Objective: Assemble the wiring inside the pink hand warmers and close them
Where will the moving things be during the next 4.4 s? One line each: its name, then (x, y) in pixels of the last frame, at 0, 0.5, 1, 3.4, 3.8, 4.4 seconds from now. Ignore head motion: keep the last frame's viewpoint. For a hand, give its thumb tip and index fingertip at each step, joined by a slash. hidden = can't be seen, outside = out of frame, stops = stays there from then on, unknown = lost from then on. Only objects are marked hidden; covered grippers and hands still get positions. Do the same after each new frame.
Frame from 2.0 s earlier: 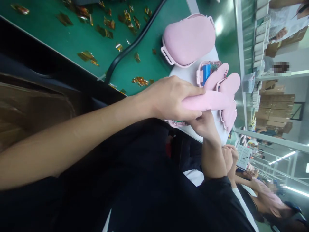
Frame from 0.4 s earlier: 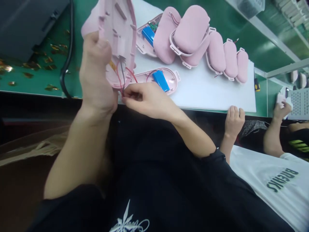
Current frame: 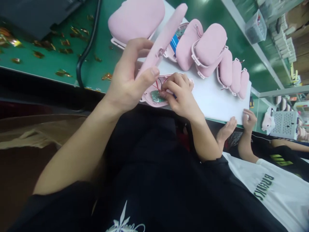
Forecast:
pink hand warmer: (160, 61) (169, 61) (171, 58) (260, 124) stops
left hand: (159, 74)/(159, 46) (168, 81)/(168, 50) (171, 81)/(171, 53) unknown
right hand: (161, 91)/(161, 93) (165, 93)/(165, 95) (168, 90)/(169, 94) unknown

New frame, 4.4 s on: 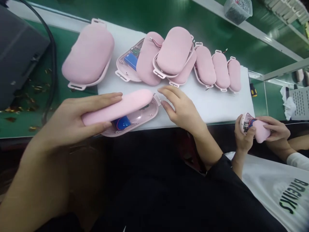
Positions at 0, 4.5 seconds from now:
pink hand warmer: (125, 113) (127, 106)
left hand: (113, 121)/(120, 99) (112, 113)/(122, 91)
right hand: (162, 104)/(156, 94) (145, 100)/(144, 100)

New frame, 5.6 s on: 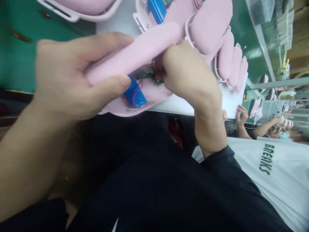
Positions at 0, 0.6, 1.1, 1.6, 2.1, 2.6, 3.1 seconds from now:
pink hand warmer: hidden (134, 63) (143, 77) (141, 70) (144, 70) (144, 76) (145, 77)

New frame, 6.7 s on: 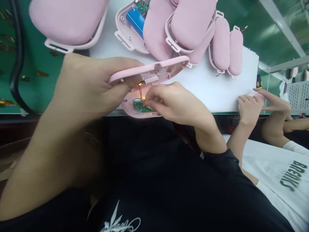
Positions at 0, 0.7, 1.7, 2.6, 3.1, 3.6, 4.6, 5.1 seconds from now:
pink hand warmer: (151, 82) (153, 82) (155, 81) (145, 89) (147, 77) (140, 71) (145, 77) (147, 77)
left hand: (136, 73)/(140, 75) (134, 70)/(140, 72) (134, 73)/(146, 76) unknown

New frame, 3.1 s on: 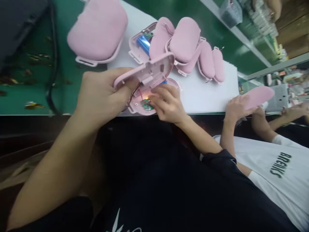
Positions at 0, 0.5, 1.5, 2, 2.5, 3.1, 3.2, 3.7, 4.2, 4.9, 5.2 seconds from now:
pink hand warmer: (149, 84) (144, 79) (148, 84) (150, 84) (146, 82) (140, 80) (140, 81) (142, 82) (145, 82) stops
left hand: (131, 80)/(139, 79) (129, 75)/(129, 88) (135, 81)/(140, 86) (135, 82)/(135, 94) (133, 80)/(137, 88) (125, 78)/(121, 89) (128, 79)/(119, 90) (128, 80)/(126, 88) (130, 80)/(131, 91) (134, 79)/(135, 87) (134, 82)/(137, 88)
right hand: (146, 106)/(142, 103) (122, 113)/(122, 114) (157, 101)/(151, 104) (152, 102)/(153, 103) (152, 102)/(150, 90) (145, 96)/(144, 97) (147, 98)/(144, 99) (152, 95)/(142, 95) (140, 102)/(139, 105) (146, 114)/(139, 109) (148, 114)/(149, 110)

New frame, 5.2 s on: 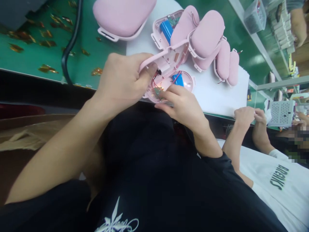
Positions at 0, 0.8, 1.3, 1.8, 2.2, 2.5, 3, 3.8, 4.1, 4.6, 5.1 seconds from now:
left hand: (155, 67)/(155, 75) (155, 67)/(155, 78) (155, 67)/(154, 77) (156, 68)/(157, 77) (155, 68)/(154, 80) (155, 67)/(153, 79) (154, 68)/(150, 80) (156, 69)/(150, 82) (155, 69)/(152, 81) (154, 66)/(148, 78) (153, 65)/(145, 77)
right hand: (159, 104)/(161, 100) (164, 99)/(159, 98) (173, 93)/(166, 96) (168, 94)/(164, 96) (169, 91)/(165, 94) (169, 90)/(165, 93) (165, 91)/(163, 92) (169, 92)/(167, 96) (170, 92)/(167, 95) (162, 91)/(165, 92) (167, 91)/(163, 91)

